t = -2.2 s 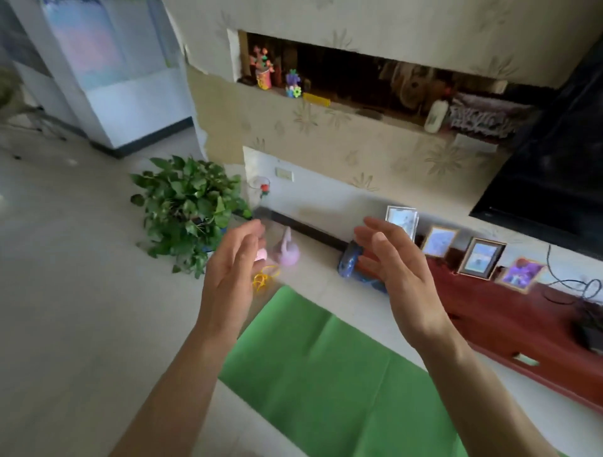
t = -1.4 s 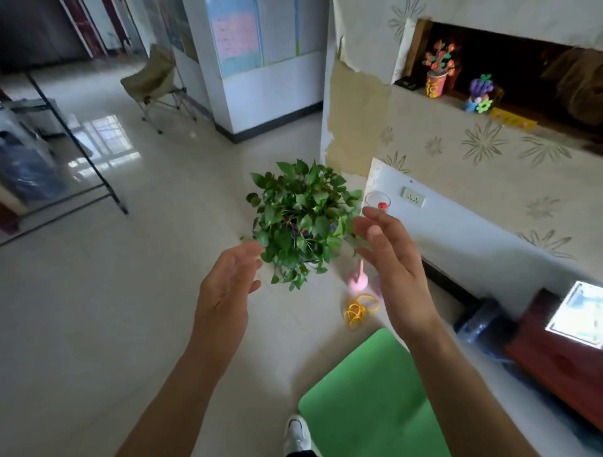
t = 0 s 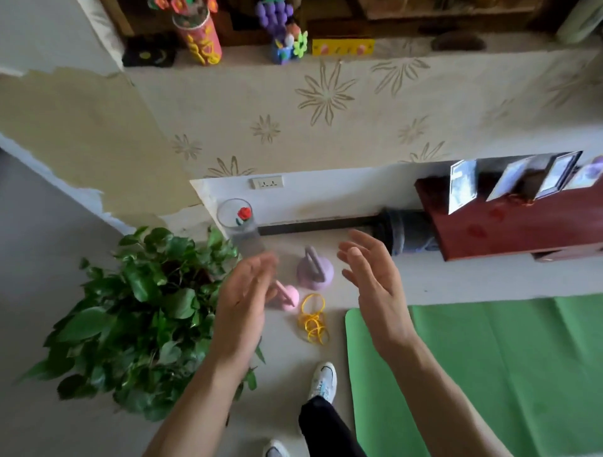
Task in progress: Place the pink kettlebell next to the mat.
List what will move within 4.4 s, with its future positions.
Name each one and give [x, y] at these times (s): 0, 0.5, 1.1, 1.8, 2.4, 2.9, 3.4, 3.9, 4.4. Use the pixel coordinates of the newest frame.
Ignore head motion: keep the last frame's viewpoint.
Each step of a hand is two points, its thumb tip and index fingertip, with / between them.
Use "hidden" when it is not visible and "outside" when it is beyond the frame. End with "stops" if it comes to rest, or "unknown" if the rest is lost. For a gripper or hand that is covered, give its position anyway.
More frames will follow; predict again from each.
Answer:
pink kettlebell: [287, 297] [287, 297] [287, 297] [288, 291] [316, 269] [392, 244] outside outside hidden
left hand: [273, 265]/[282, 262] [284, 262]/[286, 264] [285, 282]/[284, 282] [280, 282]/[285, 287] [311, 259]/[315, 269] [395, 225]/[394, 235] outside unknown
right hand: [347, 249]/[344, 232] [304, 256]/[305, 247] [293, 290]/[296, 283] [286, 288]/[290, 297] [315, 269]/[316, 282] [393, 239]/[394, 257] outside unknown

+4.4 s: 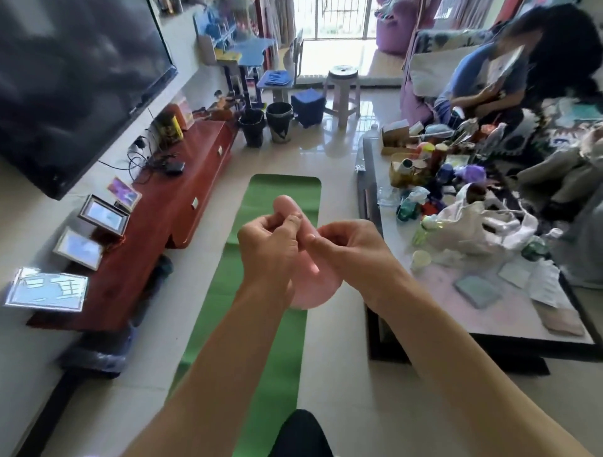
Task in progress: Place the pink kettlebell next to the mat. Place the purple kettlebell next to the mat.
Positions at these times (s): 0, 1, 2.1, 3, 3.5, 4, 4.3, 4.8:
pink kettlebell: [308, 262] [296, 115] [228, 95] [235, 169] [235, 182] stops
left hand: [294, 218]/[299, 222] [293, 91]/[296, 92] [226, 77]/[227, 78] [232, 159]/[233, 158] [232, 171]/[234, 171] [233, 165]/[235, 171] [227, 152]/[228, 154] [220, 99]/[220, 102]
right hand: [301, 233]/[304, 248] [289, 95]/[293, 101] [223, 81]/[226, 85] [230, 161]/[232, 163] [231, 174]/[232, 176] [231, 173]/[231, 175] [231, 155]/[230, 155] [229, 98]/[229, 98]

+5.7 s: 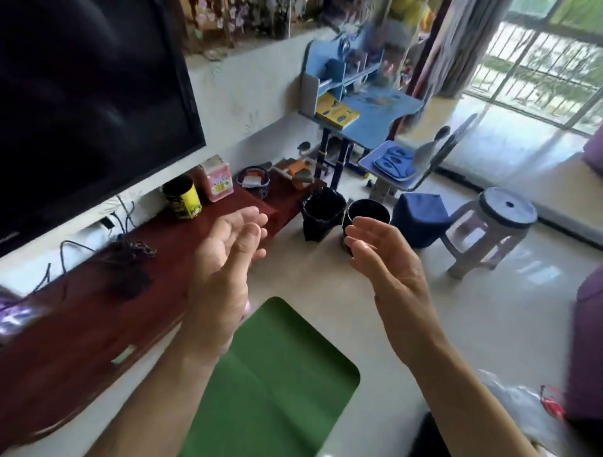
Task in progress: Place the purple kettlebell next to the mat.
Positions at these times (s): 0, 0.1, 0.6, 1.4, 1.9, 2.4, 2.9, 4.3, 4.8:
left hand: [254, 224]/[264, 212] [209, 239]/[227, 223] unknown
right hand: [353, 248]/[348, 226] [325, 260]/[317, 235] unknown

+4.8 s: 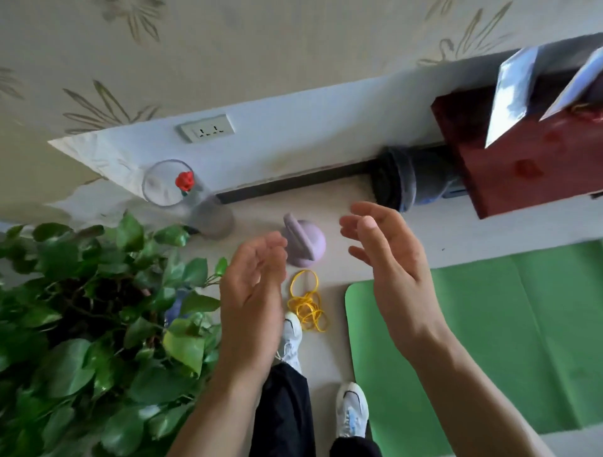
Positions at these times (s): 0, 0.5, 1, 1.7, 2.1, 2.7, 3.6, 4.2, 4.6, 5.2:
purple kettlebell: [303, 241] [303, 241] [303, 241] [305, 236] [324, 255] [437, 304] outside hidden hidden outside
left hand: [279, 247]/[288, 239] [284, 222]/[290, 222] [295, 219]/[297, 223] [298, 229]/[301, 230] [323, 243]/[326, 247] [478, 313]/[476, 308] unknown
right hand: [363, 219]/[347, 209] [309, 217]/[310, 215] [302, 237]/[310, 232] [304, 242]/[310, 244] [322, 255]/[331, 268] [459, 326]/[461, 332] unknown

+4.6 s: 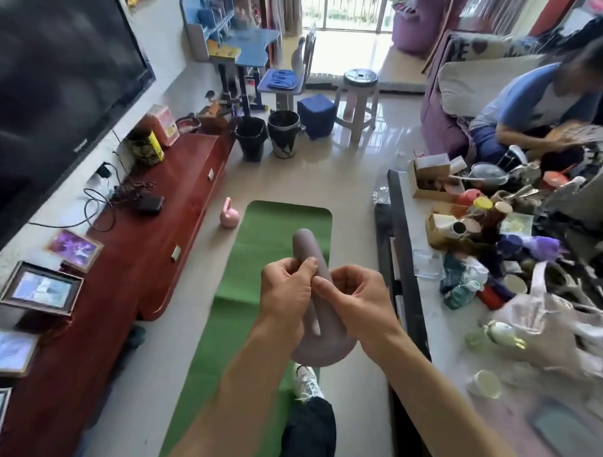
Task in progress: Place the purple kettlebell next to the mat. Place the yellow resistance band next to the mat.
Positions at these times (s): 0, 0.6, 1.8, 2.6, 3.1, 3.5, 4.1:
purple kettlebell: [318, 306] [281, 170] [220, 201] [216, 239] stops
left hand: [312, 257]/[315, 275] [276, 116]/[279, 129] [208, 181]/[210, 177] [207, 223]/[210, 218] [208, 220]/[211, 218] [203, 198]/[206, 196] [233, 85]/[235, 87]
right hand: [308, 279]/[322, 288] [274, 128]/[282, 133] [204, 181]/[208, 186] [206, 225]/[208, 226] [207, 225]/[209, 226] [215, 194]/[217, 193] [268, 74]/[263, 74]

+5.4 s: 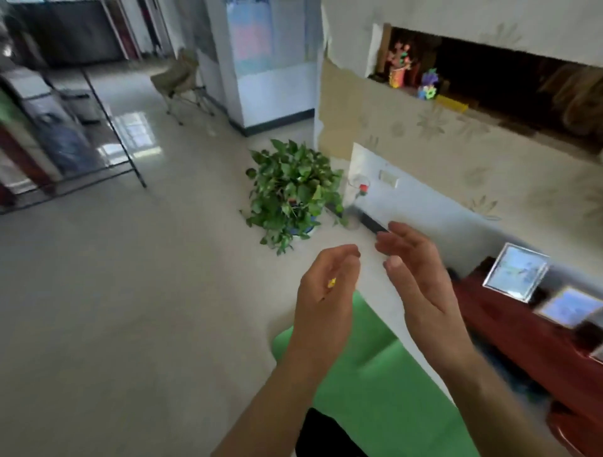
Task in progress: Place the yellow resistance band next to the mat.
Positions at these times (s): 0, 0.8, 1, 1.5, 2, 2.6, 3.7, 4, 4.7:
yellow resistance band: [332, 282] [332, 282] [332, 282] [332, 282] [332, 282] [332, 282] [343, 275] [359, 260] [426, 190]
left hand: [356, 256]/[363, 251] [225, 115]/[237, 124] [226, 107]/[240, 111] [261, 107]/[274, 118] [329, 132]/[334, 144] [348, 226]/[349, 230] [341, 270]/[344, 272] [354, 255]/[359, 255] [413, 182]/[426, 181]
right hand: [383, 262]/[381, 227] [278, 119]/[283, 115] [269, 112]/[279, 110] [285, 107]/[301, 113] [349, 144]/[361, 148] [357, 238]/[359, 242] [339, 271]/[340, 274] [353, 255]/[357, 256] [410, 189]/[425, 184]

